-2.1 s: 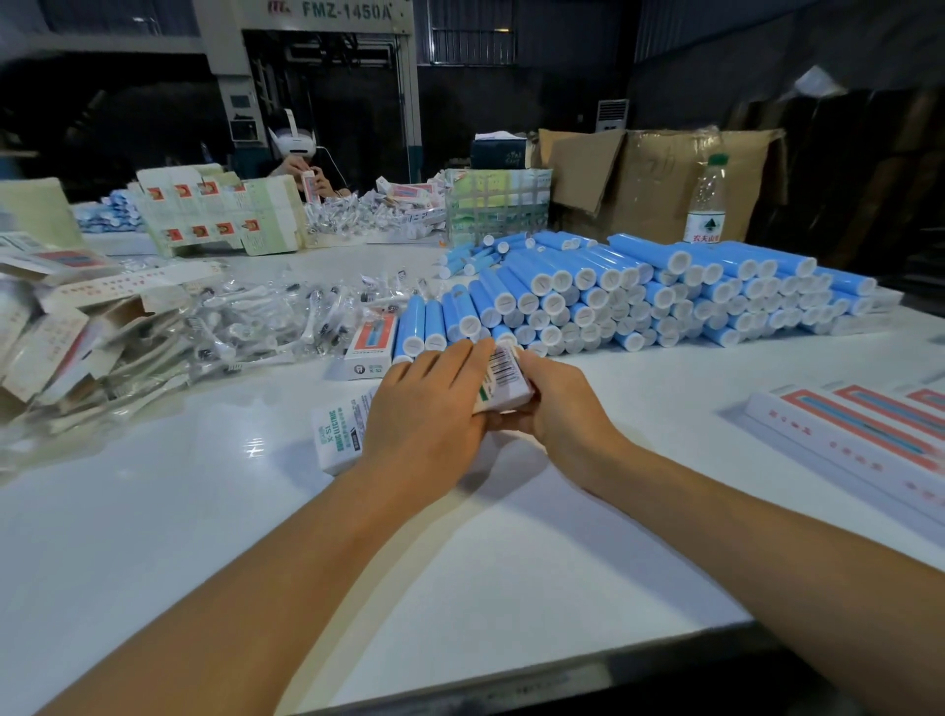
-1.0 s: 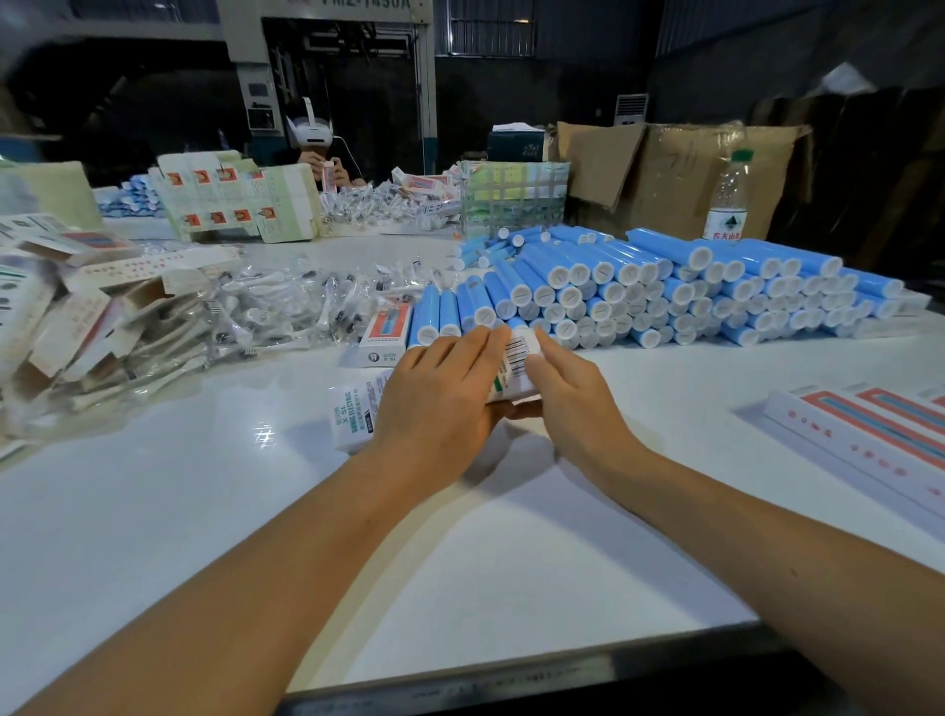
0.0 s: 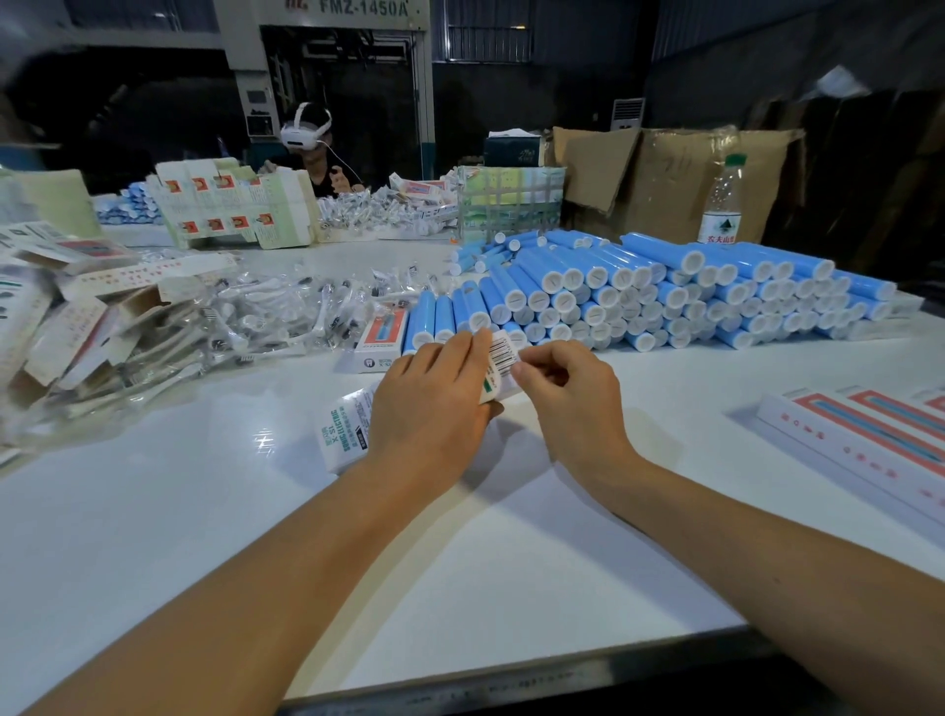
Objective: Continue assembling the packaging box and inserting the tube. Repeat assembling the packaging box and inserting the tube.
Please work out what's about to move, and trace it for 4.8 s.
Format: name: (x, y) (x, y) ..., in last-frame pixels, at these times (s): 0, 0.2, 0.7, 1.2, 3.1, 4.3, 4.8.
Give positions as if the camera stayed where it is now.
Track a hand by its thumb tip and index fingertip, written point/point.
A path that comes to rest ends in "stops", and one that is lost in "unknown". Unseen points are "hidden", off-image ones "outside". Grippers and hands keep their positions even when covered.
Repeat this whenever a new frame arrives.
white toothbrush carton: (425, 399) (424, 402) (421, 403) (426, 415) (906, 449) hidden hidden
left hand: (495, 399)/(475, 322) (485, 428)/(467, 350) (496, 395)/(477, 317) (510, 431)/(486, 366) (459, 443)/(474, 434) unknown
right hand: (515, 362)/(514, 363) (516, 367)/(518, 372) (515, 365)/(512, 377) (487, 436)/(474, 330) (845, 406)/(840, 368) unknown

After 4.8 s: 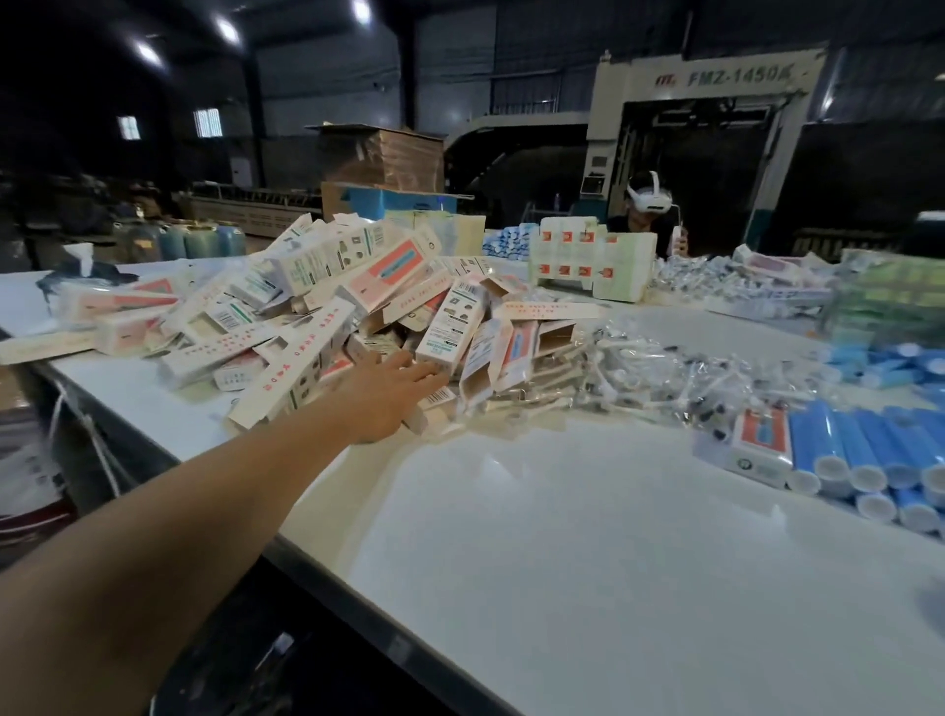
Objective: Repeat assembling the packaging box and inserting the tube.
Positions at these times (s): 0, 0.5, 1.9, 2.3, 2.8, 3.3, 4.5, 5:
white toothbrush carton: hidden hidden (927, 607) (915, 601) (917, 586) (912, 575) hidden hidden

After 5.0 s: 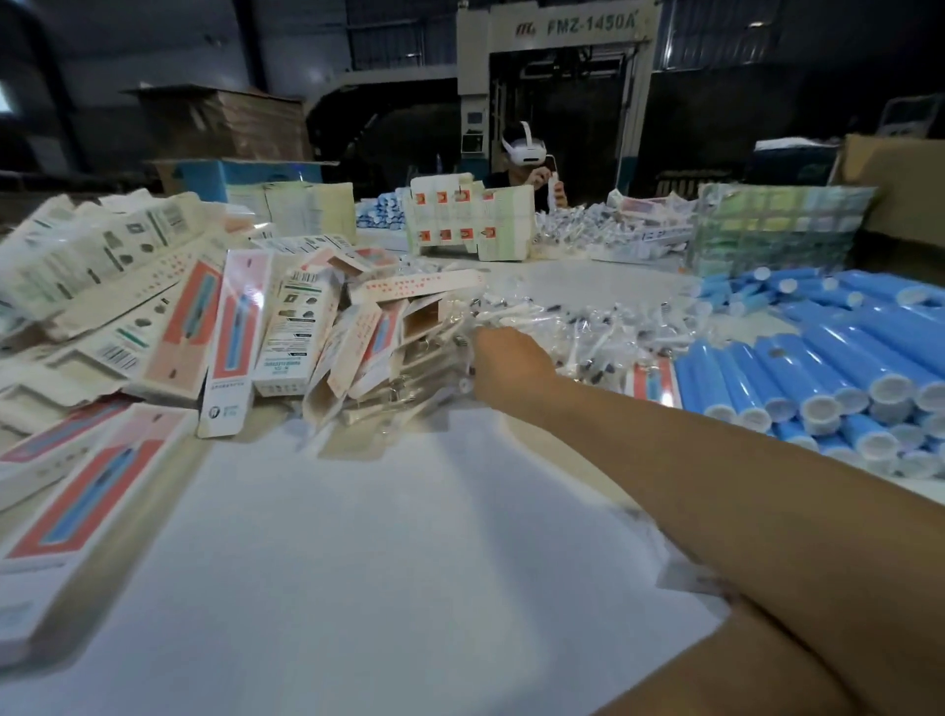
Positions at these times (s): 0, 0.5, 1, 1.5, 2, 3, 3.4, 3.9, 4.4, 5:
white toothbrush carton: hidden (798, 554) (877, 583) (885, 582) (888, 563) (832, 553) (830, 555) (838, 568) (862, 573) (852, 576)
right hand: (487, 372)/(478, 359) (907, 373)/outside outside outside outside outside outside outside outside outside

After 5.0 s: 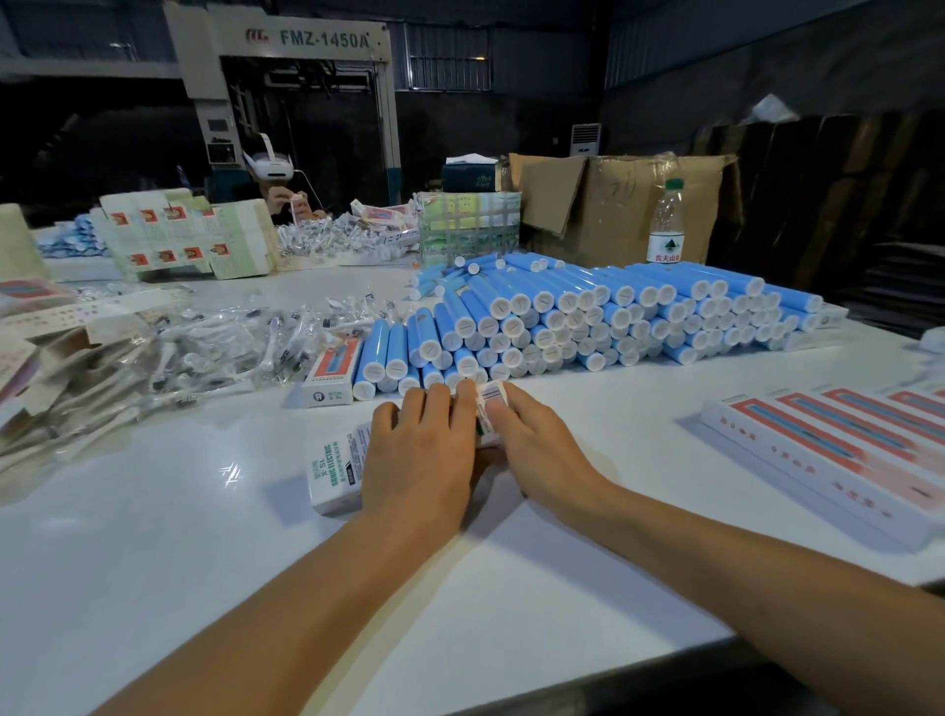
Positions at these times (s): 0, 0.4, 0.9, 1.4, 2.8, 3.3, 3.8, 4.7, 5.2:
white toothbrush carton: (411, 446) (413, 439) (414, 439) (398, 444) (397, 448) (402, 330) (419, 426) (756, 451) (803, 445)
left hand: (497, 441)/(467, 362) (494, 429)/(460, 356) (501, 445)/(454, 380) (483, 430)/(448, 358) (484, 431)/(444, 358) (420, 311)/(430, 307) (371, 363)/(416, 376) unknown
right hand: (486, 397)/(466, 413) (513, 401)/(480, 400) (512, 407)/(475, 400) (493, 400)/(502, 417) (495, 400)/(497, 419) (529, 369)/(500, 365) (413, 485)/(417, 382) (757, 464)/(750, 428) (736, 409)/(744, 387)

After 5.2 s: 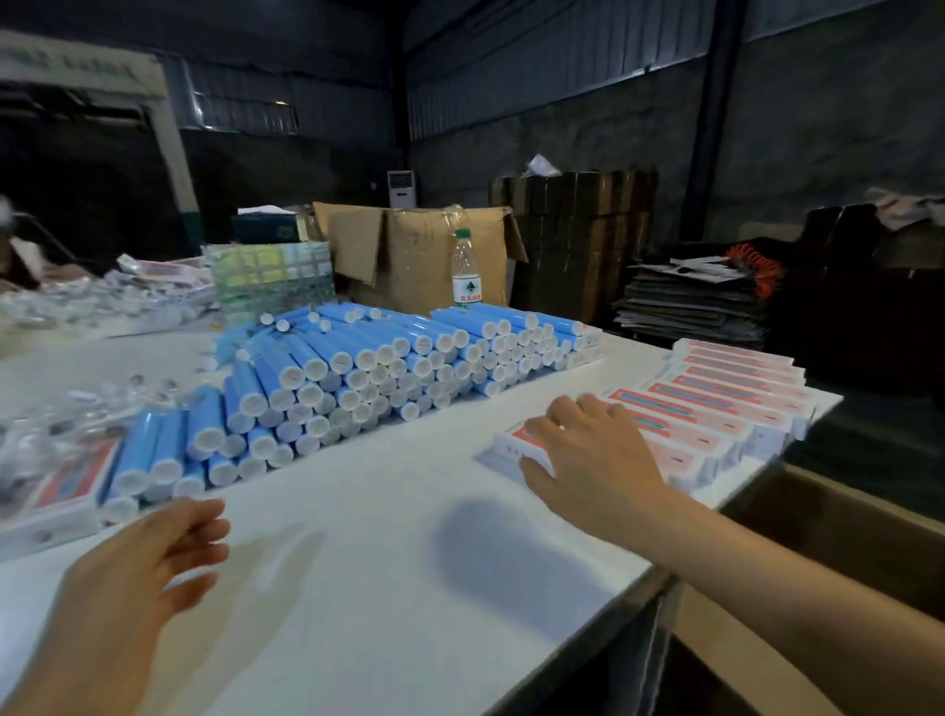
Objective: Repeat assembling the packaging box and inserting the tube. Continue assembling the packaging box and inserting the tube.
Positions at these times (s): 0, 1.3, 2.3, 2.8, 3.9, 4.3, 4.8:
white toothbrush carton: hidden hidden outside (240, 506) (151, 578) (159, 571) (131, 569)

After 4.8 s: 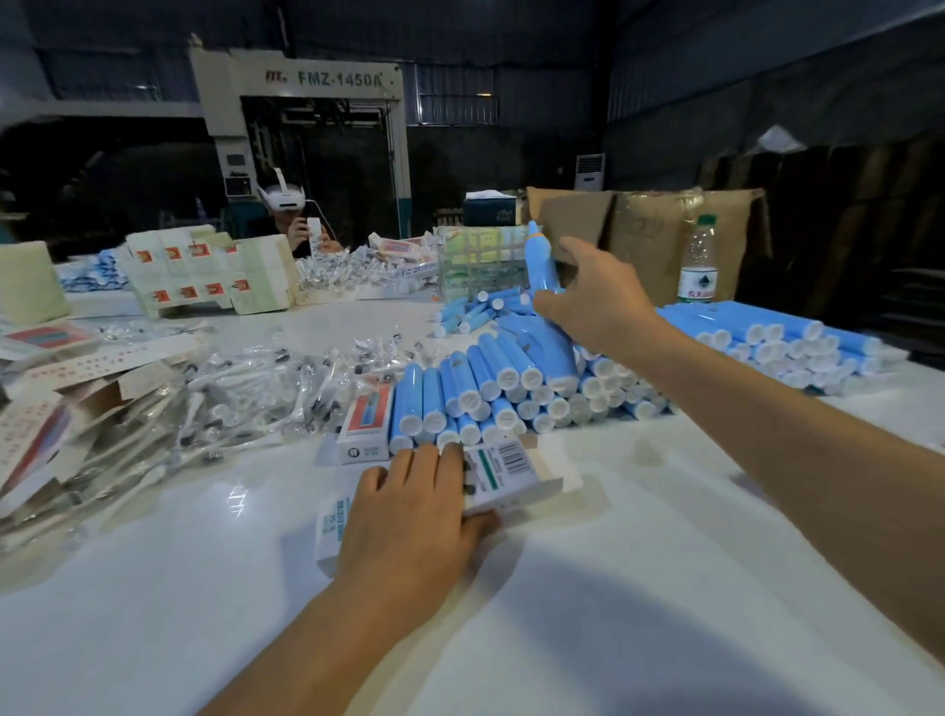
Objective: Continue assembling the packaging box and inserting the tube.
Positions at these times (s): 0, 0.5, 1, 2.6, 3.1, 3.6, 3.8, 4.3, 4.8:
white toothbrush carton: (436, 502) (445, 496) (439, 501) hidden (434, 499) (451, 509) (449, 498) (422, 486) (422, 499)
blue tube handle: (549, 307) (598, 413) hidden hidden hidden hidden hidden hidden hidden
plastic-wrapped brush head: hidden hidden hidden hidden (568, 418) (548, 445) hidden hidden hidden
right hand: (530, 293)/(550, 253) (608, 402)/(693, 337) (551, 442)/(537, 467) unknown

